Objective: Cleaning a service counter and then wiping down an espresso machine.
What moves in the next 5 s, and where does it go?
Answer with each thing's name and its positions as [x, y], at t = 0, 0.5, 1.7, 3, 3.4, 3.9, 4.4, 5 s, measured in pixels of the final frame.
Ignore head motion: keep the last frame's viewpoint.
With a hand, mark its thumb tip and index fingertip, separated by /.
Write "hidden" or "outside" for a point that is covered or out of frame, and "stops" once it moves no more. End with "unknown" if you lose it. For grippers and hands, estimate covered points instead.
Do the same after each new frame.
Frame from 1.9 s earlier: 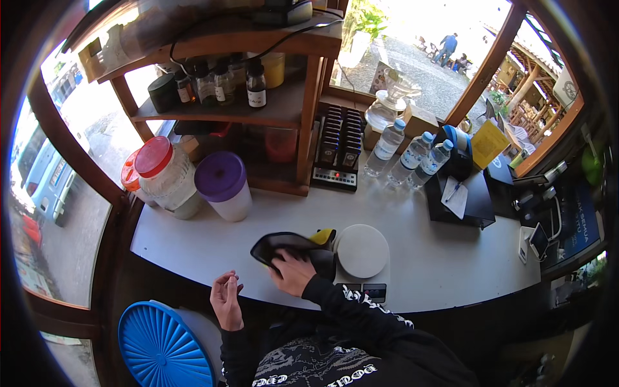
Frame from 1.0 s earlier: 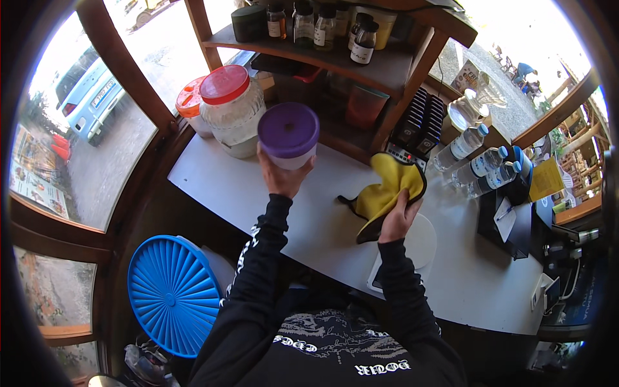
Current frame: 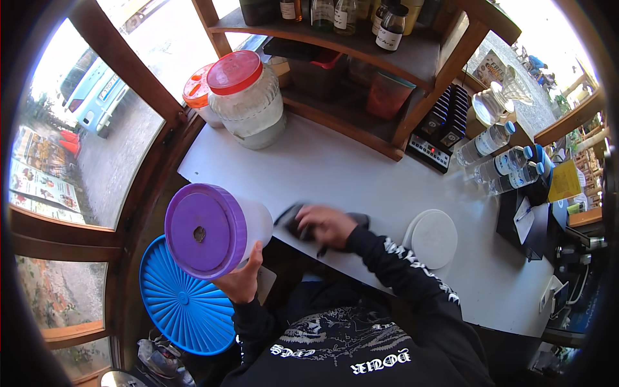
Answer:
gray and yellow cleaning cloth: [311, 226] [317, 258] [332, 229] [363, 203] [312, 233] [356, 237] [500, 321] [469, 258]
plastic container with purple lid: [217, 230] [261, 170] [318, 121] stops
left hand: [253, 245]/[220, 231] [295, 198]/[252, 174] [304, 166]/[274, 150] [305, 212]/[302, 208] [320, 235]/[300, 218] [352, 262]/[337, 226] [443, 312]/[450, 292] [428, 311]/[430, 300]
right hand: [317, 228]/[304, 225] [327, 267]/[311, 264] [355, 234]/[338, 219] [366, 198]/[363, 182] [318, 244]/[313, 227] [378, 282]/[374, 254] [526, 318]/[525, 308] [467, 246]/[477, 233]

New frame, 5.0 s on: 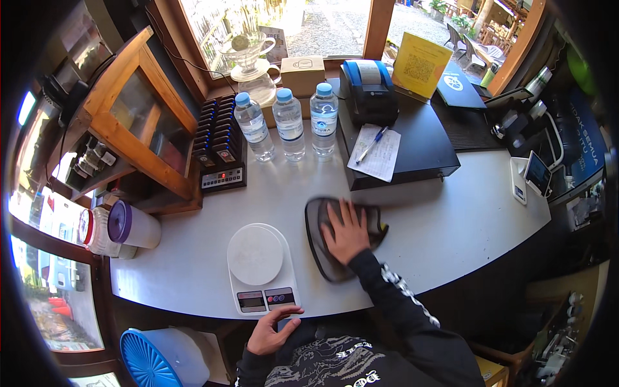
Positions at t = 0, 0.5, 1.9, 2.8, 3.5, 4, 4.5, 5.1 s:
gray and yellow cleaning cloth: [340, 237] [322, 256] [379, 279] [348, 268] [416, 239] [463, 207] [436, 147] [425, 145]
left hand: [298, 322]/[299, 309] [305, 319]/[306, 306] [369, 290]/[366, 263] [301, 339]/[305, 331] [331, 312]/[336, 308] [357, 287]/[359, 284] [347, 275]/[344, 276] [343, 274]/[342, 275]
right hand: [326, 228]/[332, 206] [312, 256]/[305, 241] [363, 275]/[377, 255] [331, 280]/[335, 254] [408, 229]/[413, 224] [474, 197]/[471, 190] [430, 150]/[426, 140] [426, 147]/[421, 142]

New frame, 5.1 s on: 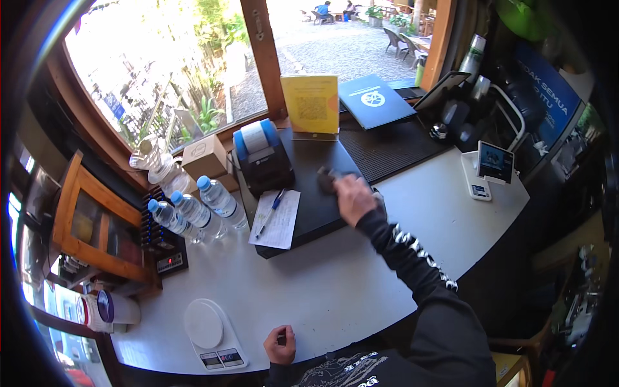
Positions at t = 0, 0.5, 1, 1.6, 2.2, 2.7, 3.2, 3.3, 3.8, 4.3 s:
gray and yellow cleaning cloth: [343, 189] [321, 212] [322, 257] [280, 340] [307, 340] [325, 307] [294, 306] [273, 299] [332, 286] [275, 310]
left hand: [289, 329]/[289, 329] [290, 328]/[291, 327] [290, 337]/[287, 325] [292, 343]/[284, 335] [276, 337]/[273, 321] [282, 332]/[275, 323] [310, 319]/[277, 299] [291, 310]/[257, 293] [295, 344]/[295, 334] [264, 358]/[268, 354]
right hand: [343, 191]/[339, 186] [330, 214]/[325, 202] [326, 270]/[324, 253] [298, 339]/[295, 327] [351, 318]/[357, 308] [292, 314]/[287, 297] [334, 322]/[326, 306] [333, 324]/[327, 308] [308, 283]/[317, 258] [260, 316]/[248, 298]

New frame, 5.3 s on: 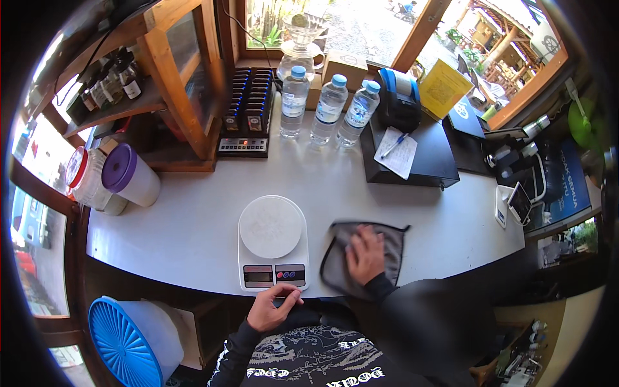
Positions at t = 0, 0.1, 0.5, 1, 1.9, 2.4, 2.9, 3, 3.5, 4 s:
gray and yellow cleaning cloth: [364, 258] [354, 273] [349, 269] [342, 262] [396, 258] [368, 236] [345, 211] [318, 207] [199, 271] [179, 272]
left hand: [297, 295]/[300, 293] [297, 295]/[301, 292] [300, 300]/[302, 298] [359, 296]/[358, 269] [376, 296]/[381, 285] [339, 298]/[340, 293] [282, 301]/[284, 292] [264, 292]/[258, 272] [209, 274]/[198, 255] [183, 295]/[178, 293]
right hand: [350, 250]/[355, 238] [340, 270]/[342, 260] [338, 270]/[347, 243] [356, 247]/[360, 230] [384, 250]/[400, 231] [355, 224]/[350, 210] [364, 186]/[357, 176] [338, 189]/[327, 177] [209, 261]/[202, 247] [189, 269]/[192, 264]

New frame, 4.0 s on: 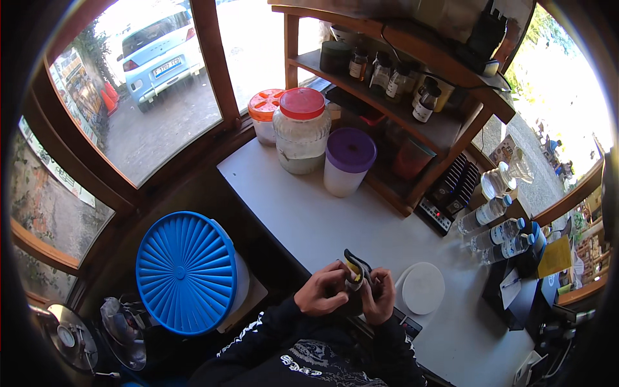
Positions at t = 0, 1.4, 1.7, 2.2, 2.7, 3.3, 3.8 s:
gray and yellow cleaning cloth: [354, 276] [347, 229] [366, 246] [353, 326] outside outside outside
left hand: [345, 296]/[338, 290] [353, 258]/[343, 227] [367, 275]/[368, 252] [348, 304]/[347, 306] outside outside outside
right hand: [365, 280]/[370, 277] [328, 329]/[329, 312] [346, 326]/[348, 311] [356, 340]/[387, 317] outside outside unknown

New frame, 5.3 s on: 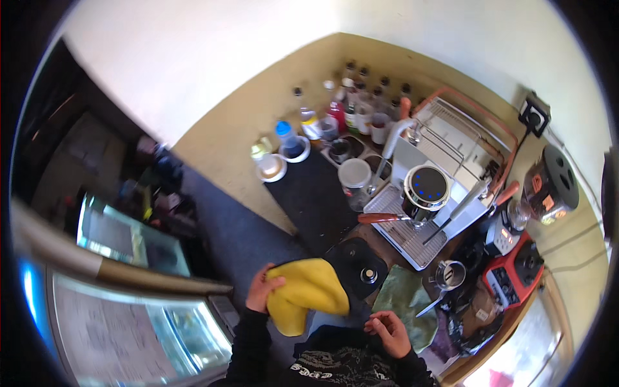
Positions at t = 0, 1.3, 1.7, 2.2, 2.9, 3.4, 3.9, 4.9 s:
gray and yellow cleaning cloth: [306, 292] [299, 210] [298, 169] [310, 199] [303, 177] [280, 137] stops
left hand: [282, 278]/[279, 265] [281, 213]/[287, 209] [273, 187]/[279, 180] [281, 221]/[285, 219] [296, 211]/[300, 207] [274, 324]/[294, 323] [339, 170]/[342, 162] [290, 93]/[291, 91]
right hand: [375, 321]/[372, 317] [314, 247]/[321, 241] [310, 225]/[312, 214] [313, 250]/[317, 247] [316, 231]/[325, 229] [538, 243]/[534, 247] [482, 200]/[475, 203] [251, 199]/[253, 199]

